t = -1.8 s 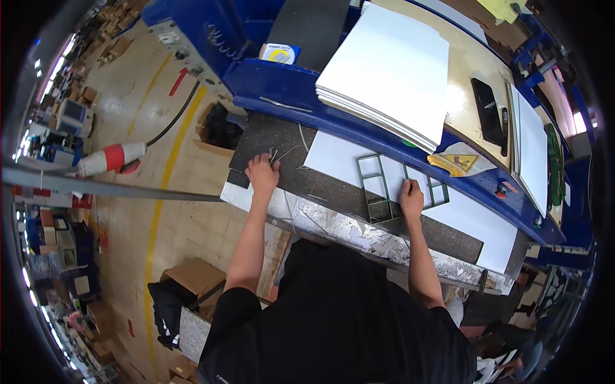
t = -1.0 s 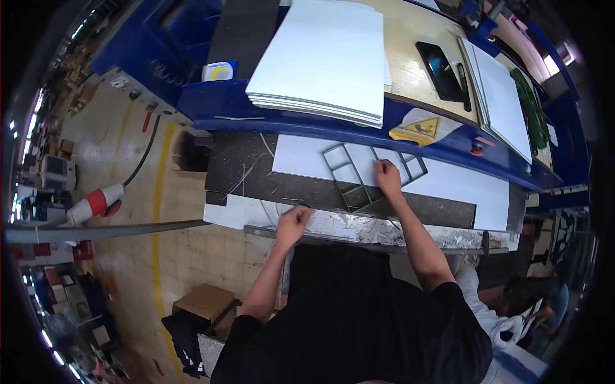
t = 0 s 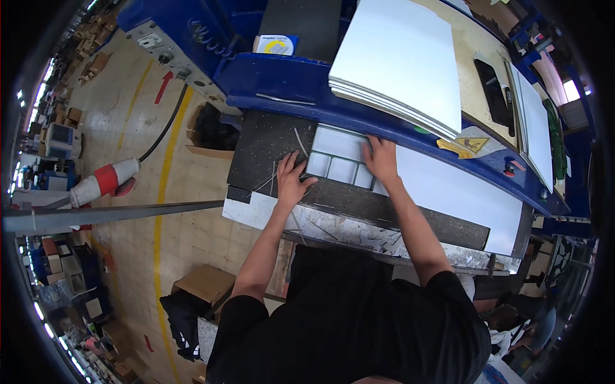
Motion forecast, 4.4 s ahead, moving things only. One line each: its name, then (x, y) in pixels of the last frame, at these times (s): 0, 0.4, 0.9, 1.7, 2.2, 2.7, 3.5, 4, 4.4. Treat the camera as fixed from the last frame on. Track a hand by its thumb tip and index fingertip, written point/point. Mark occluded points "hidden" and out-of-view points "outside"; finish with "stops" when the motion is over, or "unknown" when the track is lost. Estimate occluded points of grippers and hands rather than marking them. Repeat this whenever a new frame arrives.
green metal grid cutting die: (344, 154) (352, 155) (353, 156) (359, 144) (359, 146) (358, 146) (358, 145) (367, 137) (367, 137)
sliding press table with dark cutting mat: (373, 204) (373, 204) (373, 204) (373, 204) (373, 204) (373, 204) (373, 204) (373, 204) (392, 167)
left hand: (315, 179)/(306, 161) (316, 179)/(308, 160) (315, 180)/(308, 160) (316, 171)/(311, 151) (315, 172)/(311, 153) (315, 172)/(310, 152) (315, 173)/(311, 154) (314, 169)/(300, 147) (344, 191)/(337, 196)
right hand: (365, 144)/(371, 133) (376, 163)/(380, 150) (378, 163)/(380, 151) (378, 155)/(379, 145) (377, 156)/(379, 145) (376, 156)/(378, 145) (378, 157)/(378, 146) (388, 162)/(387, 160) (417, 126)/(415, 138)

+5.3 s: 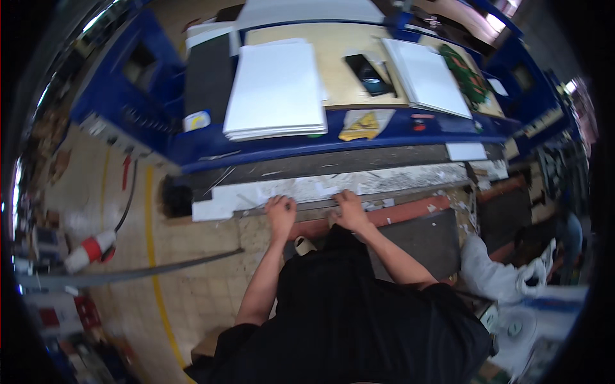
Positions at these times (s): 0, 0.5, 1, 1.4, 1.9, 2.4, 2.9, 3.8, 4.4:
green metal grid cutting die: (272, 156) (272, 156) (274, 155) (278, 163) (284, 169) (284, 174) (281, 177) (278, 178) (282, 171)
wooden-handled hammer: (471, 175) (471, 175) (471, 175) (471, 175) (471, 175) (467, 210) (469, 214) (357, 224) (358, 242)
sliding press table with dark cutting mat: (346, 160) (335, 176) (346, 223) stops
left hand: (292, 200)/(289, 204) (294, 212)/(290, 217) (294, 175)/(282, 166) (301, 192)/(285, 179) (286, 197)/(275, 192) (274, 202)/(271, 191) (275, 206)/(271, 192) (288, 202)/(284, 192) (291, 199)/(285, 192)
right hand: (333, 212)/(335, 198) (339, 219)/(341, 209) (331, 217)/(338, 221) (304, 193)/(317, 206) (304, 202)/(309, 206) (469, 214)/(471, 209) (470, 223)/(468, 215) (346, 228)/(343, 233) (357, 253)/(370, 253)

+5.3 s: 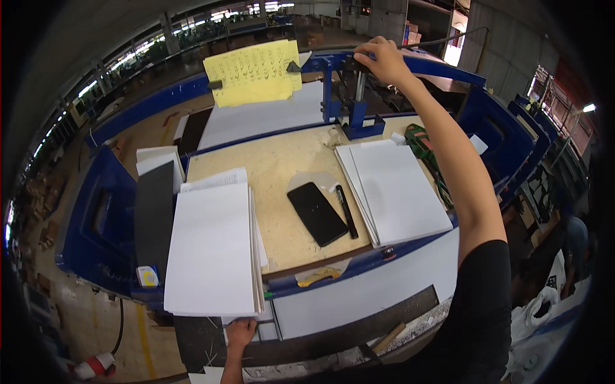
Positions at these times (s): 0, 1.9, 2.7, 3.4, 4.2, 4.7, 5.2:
green metal grid cutting die: (250, 320) (212, 356) (216, 357) (298, 317) (304, 314) stops
white rectangular cut sheet: hidden (207, 357) (205, 361) (236, 356) stops
left hand: (255, 319)/(250, 325) (252, 359)/(251, 368) (256, 365)/(250, 372) (318, 307)/(312, 305) (288, 336)/(279, 334) stops
right hand: (359, 58)/(360, 53) (288, 334)/(277, 329) (222, 335)/(232, 330) (337, 295)/(338, 281) (326, 285)/(329, 281) (326, 285)/(329, 283) (326, 287)/(334, 287)

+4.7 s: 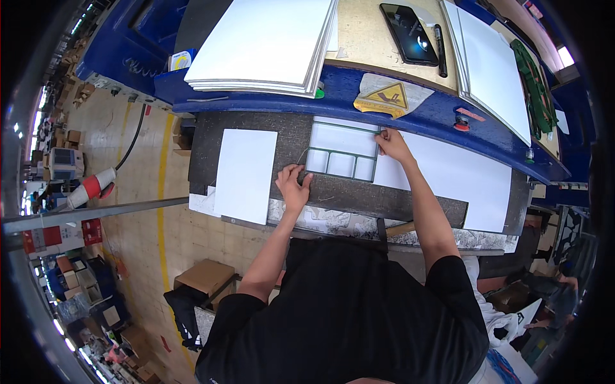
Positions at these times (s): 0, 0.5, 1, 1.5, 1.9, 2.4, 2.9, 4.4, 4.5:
green metal grid cutting die: (343, 147) (345, 147) (345, 145) (345, 142) (346, 135) (346, 135) hidden (353, 141) (354, 139)
sliding press table with dark cutting mat: (356, 196) (356, 196) (356, 196) (356, 196) (356, 196) (360, 171) (366, 143) (370, 194) (370, 194)
left hand: (310, 175)/(303, 168) (309, 177)/(301, 167) (309, 178)/(301, 170) (309, 180)/(303, 171) (304, 179)/(298, 170) (315, 200)/(311, 201) (315, 176)/(311, 179) (358, 160)/(349, 152) (361, 160)/(351, 148)
right hand: (374, 137)/(377, 137) (373, 139)/(381, 143) (372, 140)/(381, 144) (374, 143)/(383, 146) (394, 195)/(398, 198) (382, 180)/(385, 183) (317, 156)/(324, 160) (374, 175)/(378, 185) (372, 174)/(377, 185)

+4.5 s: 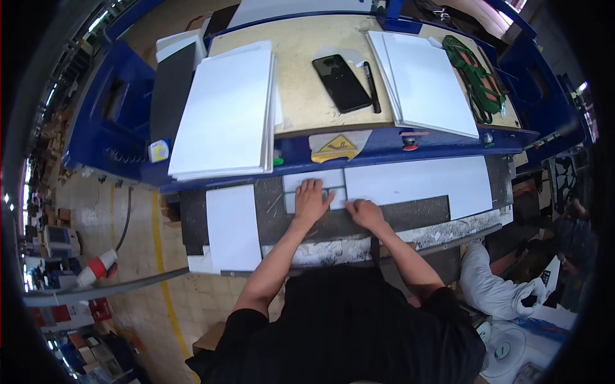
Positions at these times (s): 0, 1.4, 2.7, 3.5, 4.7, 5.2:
green metal grid cutting die: (314, 185) (312, 190) (311, 191) (306, 216) (300, 236) (292, 240)
wooden-handled hammer: (380, 249) (387, 242) (393, 251) stops
white rectangular cut sheet: hidden hidden hidden (310, 210) (306, 227) (299, 234)
left hand: (330, 198)/(319, 191) (328, 202)/(318, 191) (325, 202)/(315, 193) (312, 245)/(312, 228) (318, 259)/(308, 257) (312, 255)/(309, 247)
right hand: (345, 207)/(353, 215) (394, 256)/(403, 253) (401, 258)/(407, 243) (347, 230)/(351, 219) (295, 237)/(313, 231) (292, 235)/(303, 230)

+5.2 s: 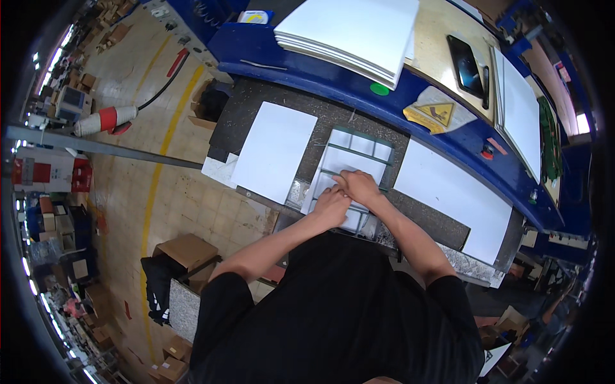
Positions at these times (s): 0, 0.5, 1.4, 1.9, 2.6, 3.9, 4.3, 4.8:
green metal grid cutting die: (352, 180) (422, 190) (432, 182) (431, 184) (429, 185) (422, 178) stops
left hand: (345, 209)/(346, 200) (295, 248)/(295, 247) (319, 239)/(316, 240) (320, 241)/(317, 242) (319, 251)/(316, 249) (389, 195)/(388, 183) stops
right hand: (336, 179)/(346, 181) (413, 175)/(420, 182) (429, 173)/(434, 174) (426, 173)/(432, 178) (422, 173)/(428, 177) (441, 191)/(451, 172) (441, 188)/(452, 167) (440, 187)/(450, 165)

